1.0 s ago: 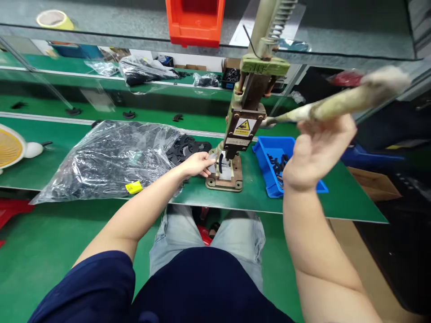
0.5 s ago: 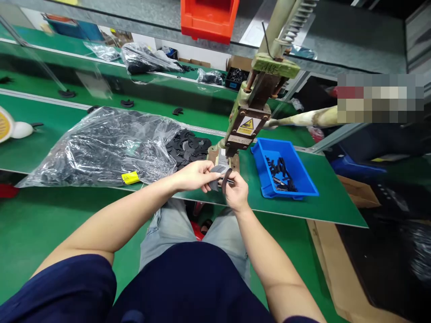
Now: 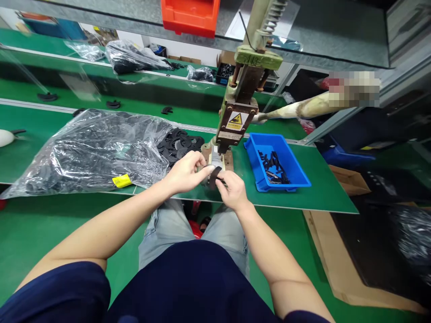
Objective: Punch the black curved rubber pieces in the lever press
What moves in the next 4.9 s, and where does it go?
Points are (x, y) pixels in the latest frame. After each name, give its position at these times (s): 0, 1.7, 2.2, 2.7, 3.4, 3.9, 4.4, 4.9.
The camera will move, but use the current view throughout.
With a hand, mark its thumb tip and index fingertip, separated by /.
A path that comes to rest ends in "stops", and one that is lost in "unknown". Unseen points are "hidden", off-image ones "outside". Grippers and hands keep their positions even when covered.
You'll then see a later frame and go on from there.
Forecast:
tape-wrapped press lever: (320, 104) (320, 104) (320, 104) (320, 104) (320, 104) (320, 104) (320, 104) (293, 136)
black curved rubber assembly: (214, 177) (190, 117) stops
small black clip: hidden hidden hidden (221, 174) (215, 190) (214, 191) (212, 160) (219, 159)
left hand: (213, 170)/(204, 169) (195, 143)/(192, 142) (198, 143)/(195, 148) (219, 184)/(221, 172) (210, 196)/(212, 190) (212, 193)/(210, 194) (211, 160)/(208, 160) (215, 160)/(216, 161)

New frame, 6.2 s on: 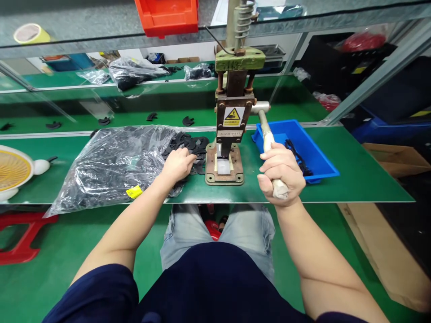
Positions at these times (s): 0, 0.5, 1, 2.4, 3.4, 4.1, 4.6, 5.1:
tape-wrapped press lever: (269, 145) (269, 144) (270, 145) (269, 144) (269, 143) (268, 143) (268, 144) (315, 108)
black curved rubber piece: (194, 159) (211, 153) (218, 159) (221, 159) stops
black curved rubber piece: hidden hidden hidden hidden (200, 167) (215, 155) (214, 157) (215, 161)
left hand: (195, 161)/(196, 160) (215, 156)/(207, 152) (224, 156)/(215, 158) (198, 165)/(193, 162) (205, 160)/(199, 162) (218, 155)/(211, 157) stops
right hand: (258, 176)/(263, 180) (258, 175)/(263, 181) (258, 174)/(264, 180) (260, 172)/(266, 178) (260, 173)/(266, 178) (259, 172)/(265, 178) (260, 171)/(266, 178) (294, 126)/(319, 84)

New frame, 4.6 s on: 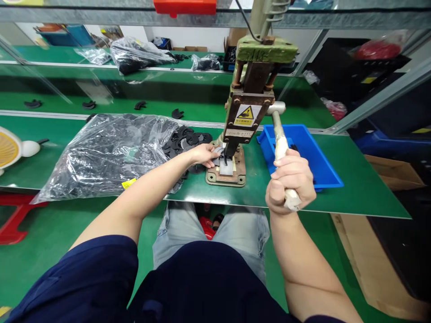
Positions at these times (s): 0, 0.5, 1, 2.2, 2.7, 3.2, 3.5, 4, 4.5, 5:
tape-wrapped press lever: (282, 149) (357, 115) (375, 82) stops
black curved rubber piece: (225, 159) (226, 158) (226, 181) (224, 198) (209, 124) (206, 112) stops
black curved rubber piece: (218, 155) (219, 159) (217, 176) (222, 182) (209, 126) hidden hidden hidden hidden hidden
small black clip: hidden hidden hidden hidden hidden hidden hidden (295, 158) (236, 193) (219, 161)
left hand: (224, 155)/(215, 154) (223, 155)/(216, 157) (225, 176)/(212, 177) (228, 183)/(222, 182) (212, 125)/(208, 128) (211, 134)/(208, 136) (213, 193)/(214, 188) (210, 192)/(210, 189) (230, 203)/(234, 192) (213, 163)/(216, 161)
right hand: (271, 178)/(275, 185) (332, 135)/(373, 86) (224, 186)/(226, 177) (230, 193)/(227, 184) (250, 196)/(246, 186) (292, 169)/(294, 161) (283, 176)/(283, 165) (298, 159)/(294, 156) (242, 198)/(245, 183) (308, 156)/(322, 126)

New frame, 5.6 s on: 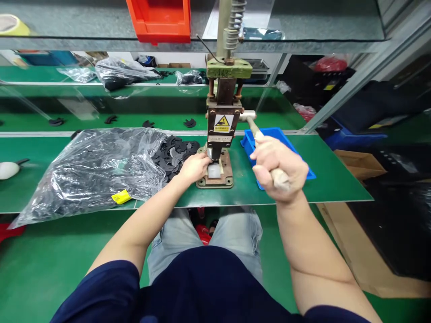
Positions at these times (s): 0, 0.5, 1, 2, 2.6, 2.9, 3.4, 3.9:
black curved rubber piece: hidden hidden (179, 161) (208, 161) (213, 162) stops
black curved rubber piece: hidden hidden hidden hidden hidden (182, 170) (189, 167) (197, 157)
left hand: (208, 163)/(212, 164) (177, 157)/(176, 153) (179, 159)/(178, 160) (213, 160)/(205, 159) (207, 156)/(204, 156) (184, 173)/(184, 167) (188, 174)/(183, 174) (201, 161)/(193, 157)
right hand: (251, 171)/(262, 176) (245, 177)/(254, 184) stops

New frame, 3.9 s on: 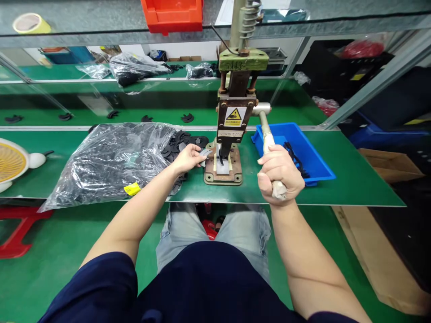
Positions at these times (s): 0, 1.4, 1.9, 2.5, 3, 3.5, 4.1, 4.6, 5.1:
tape-wrapped press lever: (269, 145) (266, 145) (325, 78) (330, 81) stops
black curved rubber piece: (222, 159) (222, 159) (215, 156) (216, 185) (207, 187) (206, 193) (214, 189) (199, 173) (193, 133)
black curved rubber piece: (205, 153) (214, 155) (209, 156) (209, 181) (203, 182) (208, 188) (216, 185) (201, 169) hidden
left hand: (209, 157)/(201, 153) (220, 157)/(212, 158) (216, 153)/(207, 158) (216, 181)/(206, 184) (212, 180)/(200, 182) (212, 184)/(203, 174) (219, 183)/(208, 189) (211, 173)/(205, 172) unknown
right hand: (257, 173)/(266, 181) (260, 172)/(266, 181) (288, 116)/(314, 92) (213, 186)/(217, 183) (215, 189)/(214, 185) (217, 194)/(215, 190) (220, 193)/(218, 190) (230, 190)/(228, 179) (256, 194)/(252, 187)

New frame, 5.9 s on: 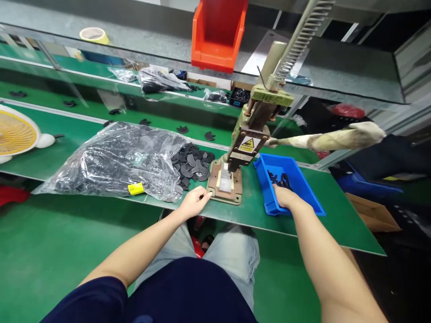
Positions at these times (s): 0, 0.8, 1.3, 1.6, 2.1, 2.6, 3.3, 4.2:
tape-wrapped press lever: (330, 140) (330, 140) (330, 140) (330, 140) (315, 153) (275, 177) stops
small black clip: hidden (244, 198) (227, 210) (218, 190) (225, 175) hidden hidden hidden
black curved rubber piece: hidden hidden hidden hidden hidden hidden (187, 168) (219, 173)
left hand: (211, 194)/(206, 201) (223, 207)/(222, 197) (226, 210)/(221, 212) (222, 192)/(218, 186) (223, 176)/(224, 178) (213, 171)/(217, 170) (180, 172)/(188, 168) (226, 172)/(216, 175)
right hand: (265, 194)/(270, 191) (249, 199)/(246, 195) (229, 211)/(225, 205) (255, 193)/(254, 185) (308, 151)/(311, 156) (260, 201)/(266, 210) (260, 200)/(266, 207) (263, 200)/(266, 209)

